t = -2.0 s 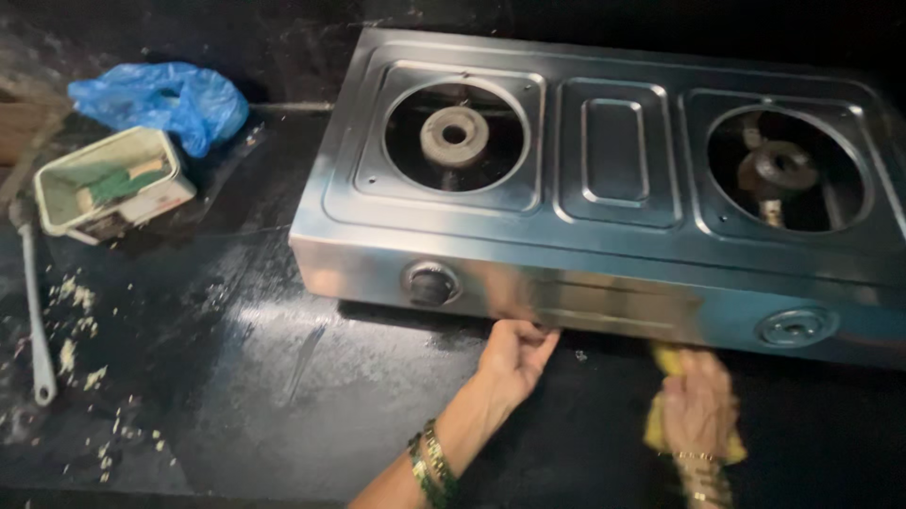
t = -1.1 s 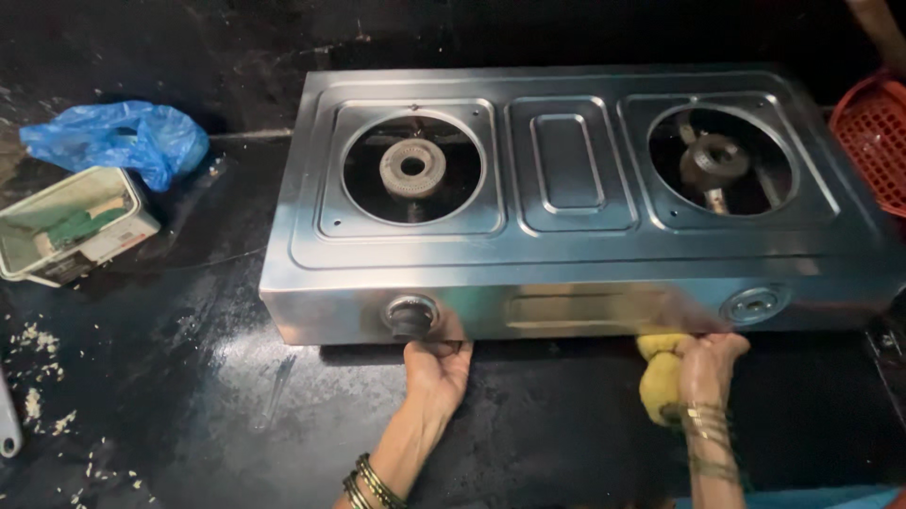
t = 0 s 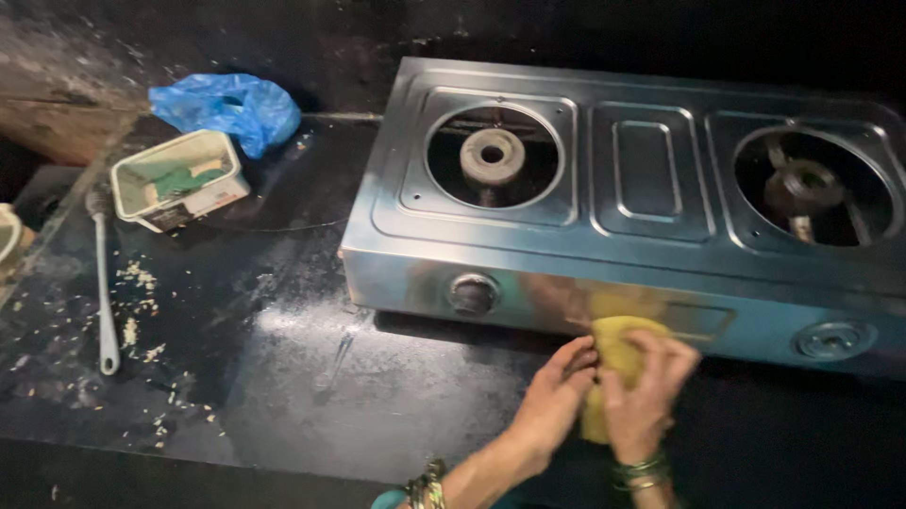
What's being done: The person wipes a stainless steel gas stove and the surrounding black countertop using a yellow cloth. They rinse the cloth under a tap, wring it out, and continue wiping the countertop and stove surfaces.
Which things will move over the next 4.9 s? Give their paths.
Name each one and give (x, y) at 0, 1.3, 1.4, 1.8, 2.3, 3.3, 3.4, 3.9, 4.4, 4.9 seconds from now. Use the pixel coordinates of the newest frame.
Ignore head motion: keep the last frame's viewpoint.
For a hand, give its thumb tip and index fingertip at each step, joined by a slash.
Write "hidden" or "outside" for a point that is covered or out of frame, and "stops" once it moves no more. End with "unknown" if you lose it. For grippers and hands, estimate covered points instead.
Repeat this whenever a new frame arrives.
yellow cloth: (616, 368) (415, 333) (383, 324) (366, 239) (415, 159) (359, 152) (360, 153) (360, 165) (318, 233) (288, 266)
left hand: (589, 371)/(590, 336) (428, 405)/(427, 335) (409, 406)/(398, 328) (348, 299)/(352, 235) (408, 190)/(405, 133) (375, 160)/(358, 109) (376, 162)/(355, 115) (358, 183)/(332, 133) (316, 278)/(312, 217) (286, 284)/(306, 236)
right hand: (611, 368)/(631, 335) (410, 362)/(437, 336) (407, 349)/(423, 323) (372, 294)/(395, 272) (431, 181)/(439, 151) (396, 169)/(390, 152) (402, 179)/(401, 166) (403, 216)/(406, 214) (337, 256)/(354, 235) (302, 253)/(303, 228)

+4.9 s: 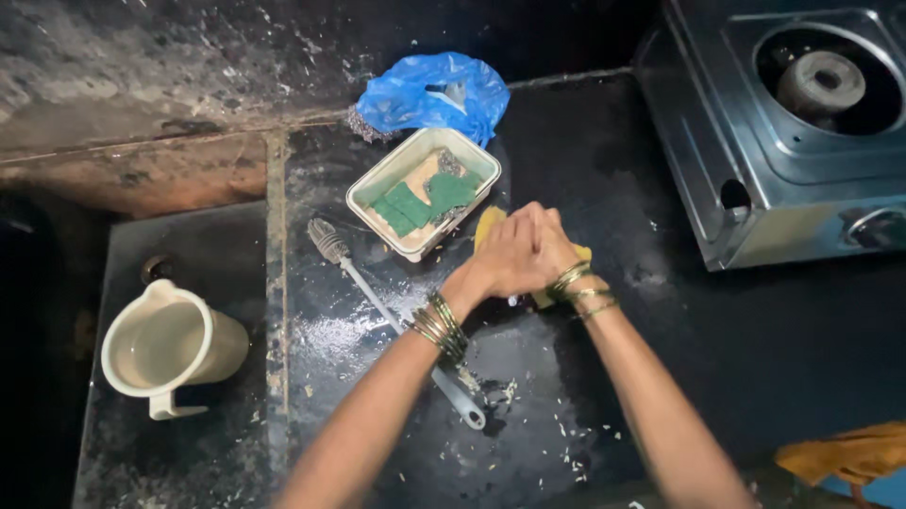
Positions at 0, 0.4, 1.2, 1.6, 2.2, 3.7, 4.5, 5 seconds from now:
yellow cloth: (527, 257) (571, 315) (657, 409) (541, 308) (510, 197) (541, 428) (521, 380) (504, 361)
left hand: (557, 273)/(541, 221) (562, 368)/(550, 290) (614, 386)/(645, 329) (532, 285)/(535, 252) (510, 235)/(516, 182) (546, 489)/(551, 438) (489, 347)/(494, 320) (380, 195)/(358, 182)
right hand: (528, 241)/(523, 215) (553, 323)/(538, 302) (638, 378)/(624, 348) (543, 325)/(541, 279) (533, 203)/(516, 190) (603, 458)/(584, 441) (528, 359)/(510, 318) (446, 228)/(465, 225)

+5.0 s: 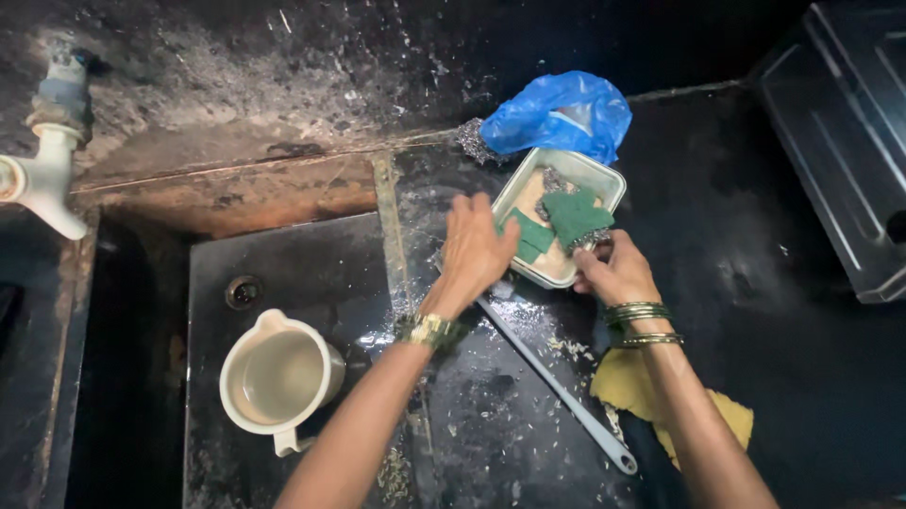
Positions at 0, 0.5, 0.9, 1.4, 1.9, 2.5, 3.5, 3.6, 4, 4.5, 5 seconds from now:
yellow cloth: (665, 403) (665, 403) (658, 356) (578, 192) (535, 224) (535, 298) (494, 98) (456, 113) (456, 284) (495, 305) (529, 235)
white plastic tub with green scrub pads: (555, 216) (567, 244) (515, 221) (478, 186) (455, 184) (425, 162) (476, 216) (496, 222) (511, 189) (481, 178) (460, 188)
left hand: (514, 218)/(488, 204) (517, 234)/(510, 237) (464, 230)/(464, 222) (421, 233)/(424, 156) (403, 232)/(406, 157) (378, 208)/(380, 143) (413, 222)/(425, 156) (430, 226)/(446, 157) (449, 195)/(411, 108) (420, 172)/(400, 138) (400, 222)/(394, 156)
right hand: (576, 251)/(588, 246) (636, 305)/(633, 268) (665, 336)/(674, 294) (597, 178)/(575, 155) (511, 168)/(479, 164) (517, 242)/(485, 237) (511, 112)/(490, 102) (510, 116)/(486, 107) (510, 214)/(467, 201) (477, 226)/(428, 245) (549, 188)/(534, 183)

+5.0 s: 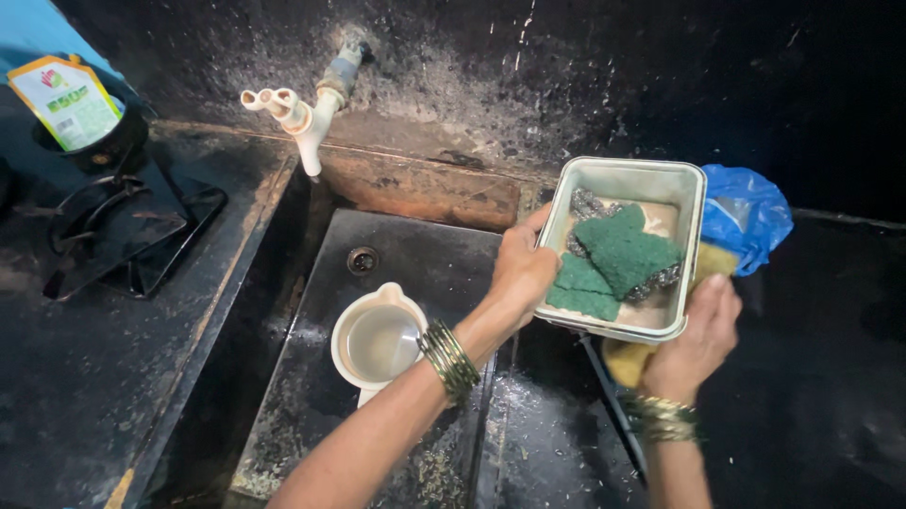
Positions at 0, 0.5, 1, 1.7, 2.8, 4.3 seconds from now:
yellow cloth: (672, 314) (662, 309) (658, 308) (645, 289) (726, 508) (501, 318)
white plastic tub with green scrub pads: (617, 247) (601, 244) (601, 226) (561, 240) (714, 325) (780, 490)
left hand: (551, 259)/(565, 201) (541, 254)/(550, 192) (578, 251)/(528, 213) (495, 212)/(494, 202) (599, 257)/(603, 244) (484, 230)/(507, 234)
right hand: (714, 277)/(694, 266) (695, 272)/(681, 280) (661, 277)/(691, 263) (665, 253)/(653, 257) (747, 433)/(734, 427) (521, 261)/(487, 274)

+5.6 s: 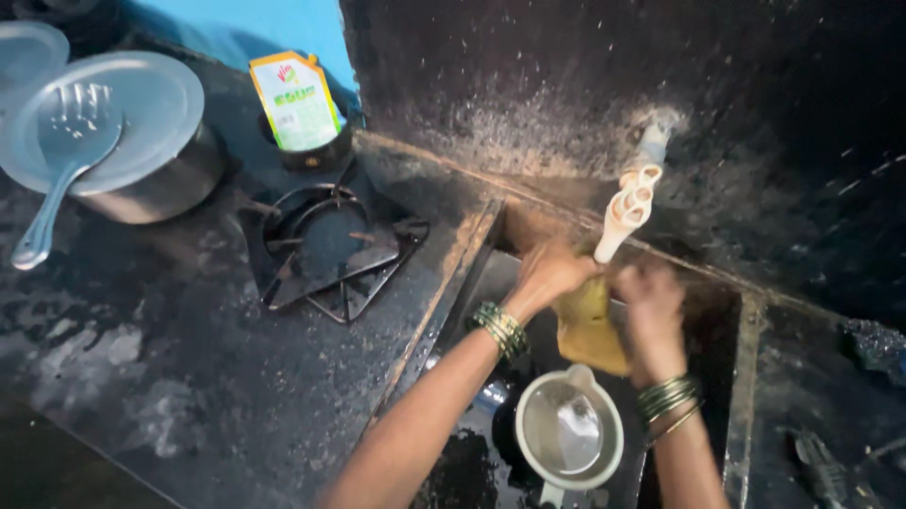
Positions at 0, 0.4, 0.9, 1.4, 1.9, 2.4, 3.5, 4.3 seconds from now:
yellow cloth: (590, 322) (563, 327) (583, 303) (600, 285) hidden hidden hidden (571, 319)
left hand: (606, 263)/(578, 254) (599, 223)/(581, 227) (561, 275)/(574, 290) (598, 265)/(610, 274) (567, 268)/(568, 291) (590, 287)/(574, 269) (554, 285)/(566, 302) (576, 286)/(570, 275)
right hand: (622, 260)/(639, 240) (584, 264)/(590, 231) (596, 252)/(614, 251) (600, 280)/(632, 264) (583, 291)/(577, 297) (563, 332)/(574, 268) (570, 270)/(571, 280) (552, 325)/(574, 279)

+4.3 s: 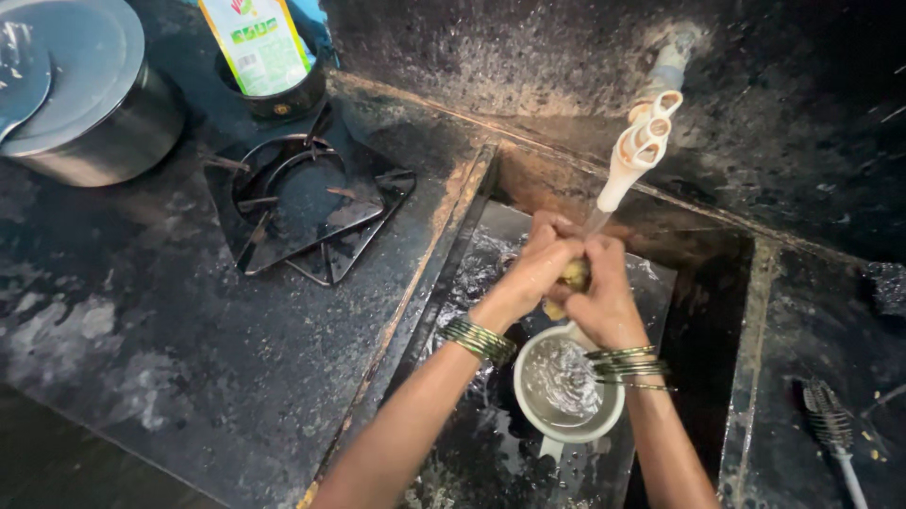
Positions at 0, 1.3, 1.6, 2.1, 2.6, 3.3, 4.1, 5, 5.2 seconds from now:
yellow cloth: (569, 280) (567, 287) (585, 275) (567, 264) (573, 269) (582, 276) (585, 259) (593, 275) (590, 273)
white plastic tap handle: (657, 127) (657, 127) (657, 127) (657, 127) (657, 127) (657, 127) (671, 140) (641, 128) (641, 128)
left hand: (574, 244)/(567, 231) (550, 236)/(556, 257) (585, 240)/(582, 240) (552, 231)/(581, 250) (551, 245)/(562, 265) (591, 216)/(608, 225) (575, 211)/(583, 216) (555, 260)/(593, 274) (555, 259)/(583, 276)
right hand: (550, 289)/(574, 238) (593, 254)/(574, 256) (562, 299)/(603, 227) (543, 262)/(576, 235) (561, 248)/(563, 255) (590, 242)/(587, 223) (639, 155)/(681, 149) (583, 273)/(588, 249) (588, 273)/(585, 255)

